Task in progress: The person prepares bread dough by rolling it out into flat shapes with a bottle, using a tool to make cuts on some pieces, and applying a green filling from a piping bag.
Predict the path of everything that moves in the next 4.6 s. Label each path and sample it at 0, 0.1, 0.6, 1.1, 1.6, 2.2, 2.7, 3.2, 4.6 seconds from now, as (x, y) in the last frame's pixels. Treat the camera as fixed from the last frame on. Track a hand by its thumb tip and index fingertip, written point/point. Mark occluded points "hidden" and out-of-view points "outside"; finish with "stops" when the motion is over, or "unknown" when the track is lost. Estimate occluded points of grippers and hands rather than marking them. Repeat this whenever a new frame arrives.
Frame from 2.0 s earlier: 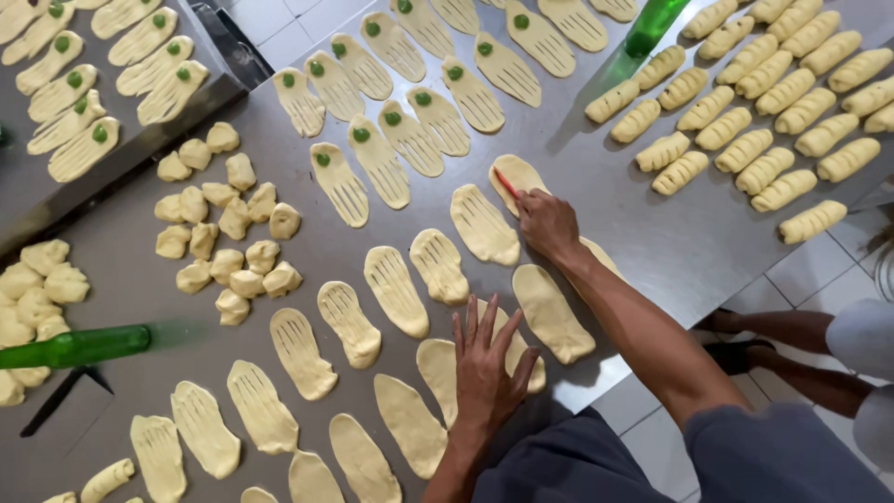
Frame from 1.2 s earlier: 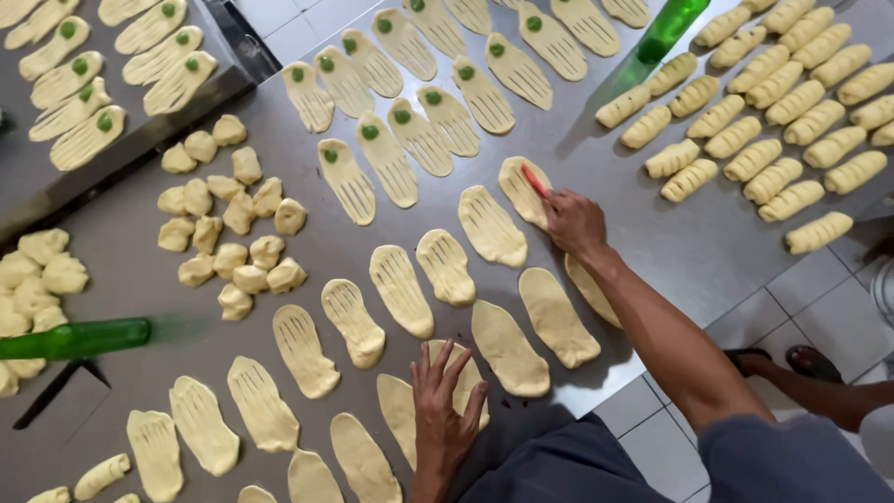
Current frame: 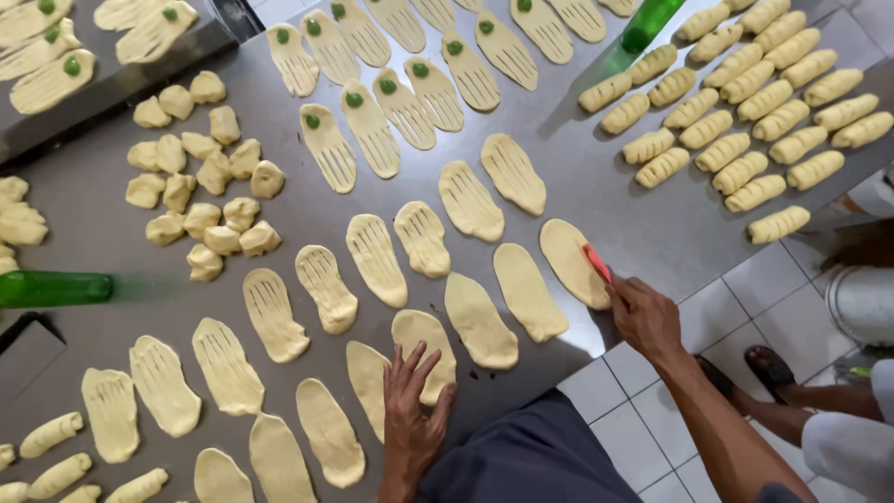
pink-red plastic dough cutting tool: (598, 264) (596, 259) (587, 254) (580, 258) (570, 258) (554, 277) (534, 267) (525, 275) (489, 308)
left hand: (451, 383)/(441, 351) (453, 383)/(443, 352) (453, 388)/(442, 356) (450, 391)/(440, 358) (465, 386)/(456, 351) (459, 399)/(451, 365) (466, 398)/(457, 363) (453, 396)/(442, 363) (383, 445)/(371, 410)
right hand: (610, 287)/(606, 275) (607, 285)/(603, 274) (597, 280)/(594, 271) (590, 280)/(589, 276) (581, 279)/(580, 274) (569, 306)/(565, 294) (545, 293)/(544, 283) (535, 301)/(534, 295) (498, 334)/(501, 325)

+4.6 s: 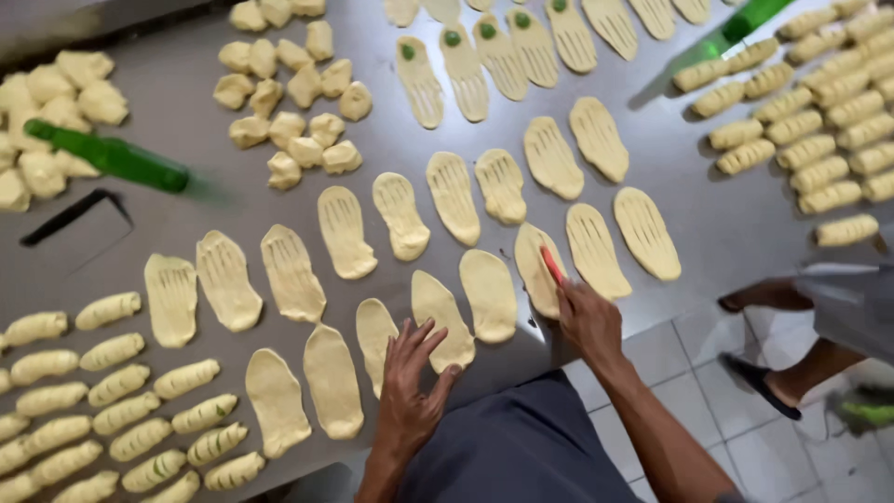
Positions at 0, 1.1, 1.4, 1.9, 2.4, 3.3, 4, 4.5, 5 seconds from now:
pink-red plastic dough cutting tool: (552, 265) (528, 250) (518, 294) (508, 287) (493, 267) (465, 309) (451, 296) (451, 318) (424, 333)
left hand: (455, 364)/(448, 329) (433, 377)/(425, 343) (417, 382)/(410, 348) (402, 388)/(394, 353) (397, 393)/(389, 358) (368, 403)/(360, 369) (324, 425)/(317, 388) (304, 436)/(295, 400) (294, 445)/(290, 407)
right hand: (558, 291)/(560, 284) (536, 275)/(538, 271) (524, 315)/(525, 307) (514, 310)/(517, 316) (497, 291)/(499, 288) (472, 332)/(473, 322) (453, 325)/(458, 324) (455, 342)/(461, 337) (425, 360)/(432, 352)

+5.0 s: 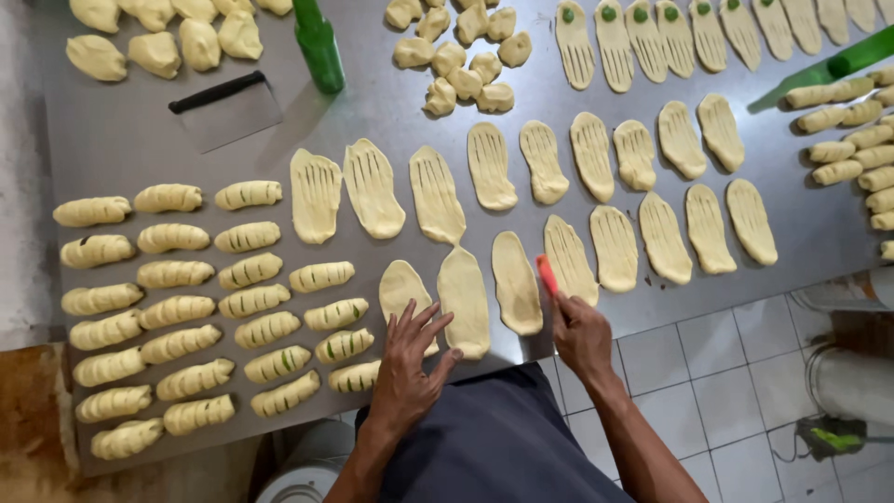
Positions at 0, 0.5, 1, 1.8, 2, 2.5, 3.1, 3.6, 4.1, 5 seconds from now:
pink-red plastic dough cutting tool: (548, 277) (531, 262) (519, 270) (508, 258) (500, 297) (485, 279) (471, 294) (459, 287) (431, 308) (413, 302)
left hand: (458, 352)/(454, 316) (446, 359)/(442, 323) (453, 357)/(449, 322) (440, 364)/(439, 327) (392, 350)/(389, 313) (378, 372)/(378, 335) (370, 373)/(368, 337) (360, 377)/(360, 341) (356, 373)/(353, 335) (350, 371)/(345, 333)
right hand: (550, 301)/(551, 296) (534, 289)/(533, 286) (524, 294)/(526, 298) (511, 292)/(511, 293) (506, 321)/(506, 313) (485, 307)/(488, 317) (475, 320)/(476, 310) (461, 311)/(464, 306) (433, 337)/(437, 330) (415, 328)/(421, 322)

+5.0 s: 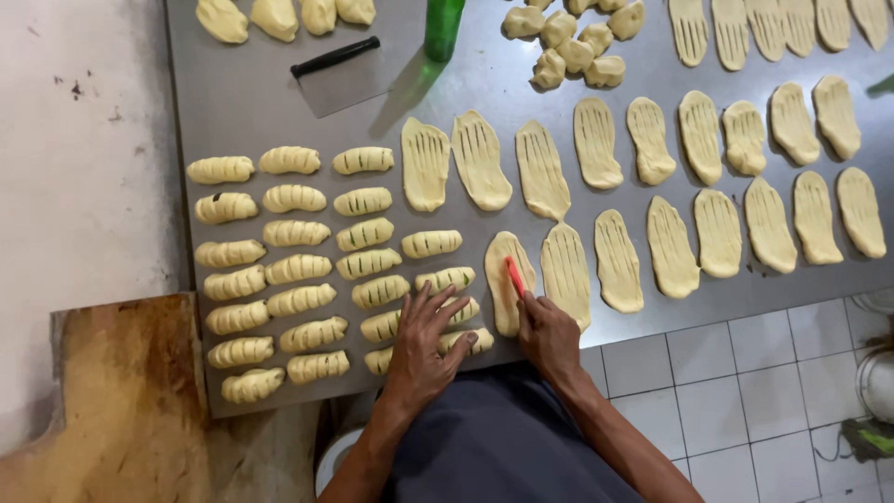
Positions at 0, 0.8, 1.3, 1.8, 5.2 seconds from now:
pink-red plastic dough cutting tool: (514, 277) (506, 265) (518, 258) (709, 218) hidden
left hand: (478, 338)/(471, 301) (479, 330)/(472, 294) (483, 322)/(480, 288) (541, 302)/(537, 269) (595, 23)/(594, 8)
right hand: (518, 302)/(520, 296) (507, 293)/(507, 286) (525, 289)/(522, 280) (714, 240)/(714, 230) outside

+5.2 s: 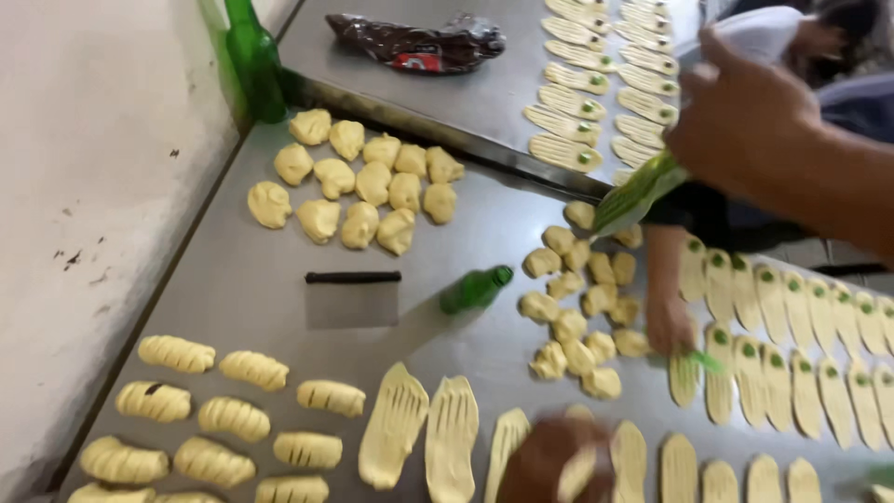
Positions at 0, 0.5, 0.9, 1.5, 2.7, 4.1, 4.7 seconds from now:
piping bag of green filling: (643, 189) (645, 484) outside outside outside outside outside
left hand: (607, 456)/(609, 435) outside outside outside outside outside outside
right hand: (728, 167)/(711, 148) outside outside outside outside outside outside

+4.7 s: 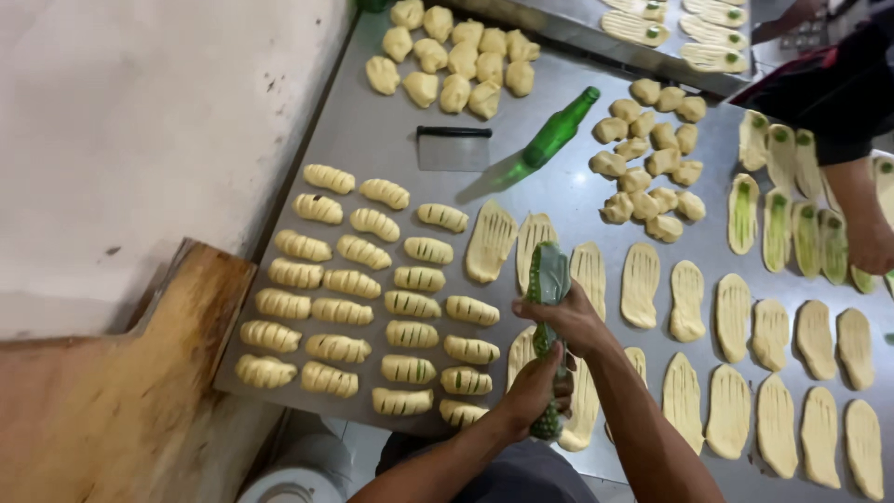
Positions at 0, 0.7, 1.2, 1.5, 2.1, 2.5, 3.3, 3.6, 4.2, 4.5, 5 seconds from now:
piping bag of green filling: (546, 321) (537, 328) (533, 315) (532, 314) (542, 315) (576, 332) (605, 348) (618, 362) (629, 367) (675, 368) (671, 366)
left hand: (560, 339)/(569, 371) (556, 334)/(574, 348) (553, 326)/(558, 339) (550, 326)/(558, 339) (569, 344)/(566, 349) (596, 372)/(595, 357) (616, 402)/(614, 378) (632, 421)/(621, 387) (651, 429)/(626, 387) (699, 433)/(664, 386) (719, 426)/(674, 381)
right hand: (515, 305)/(523, 289) (511, 266)/(520, 260) (500, 259)/(513, 258) (499, 260)/(515, 264) (505, 263)/(511, 273) (554, 276)/(562, 283) (594, 291)/(594, 302) (607, 310)/(613, 320) (616, 315)/(614, 313) (654, 307)/(660, 316) (643, 309)/(652, 309)

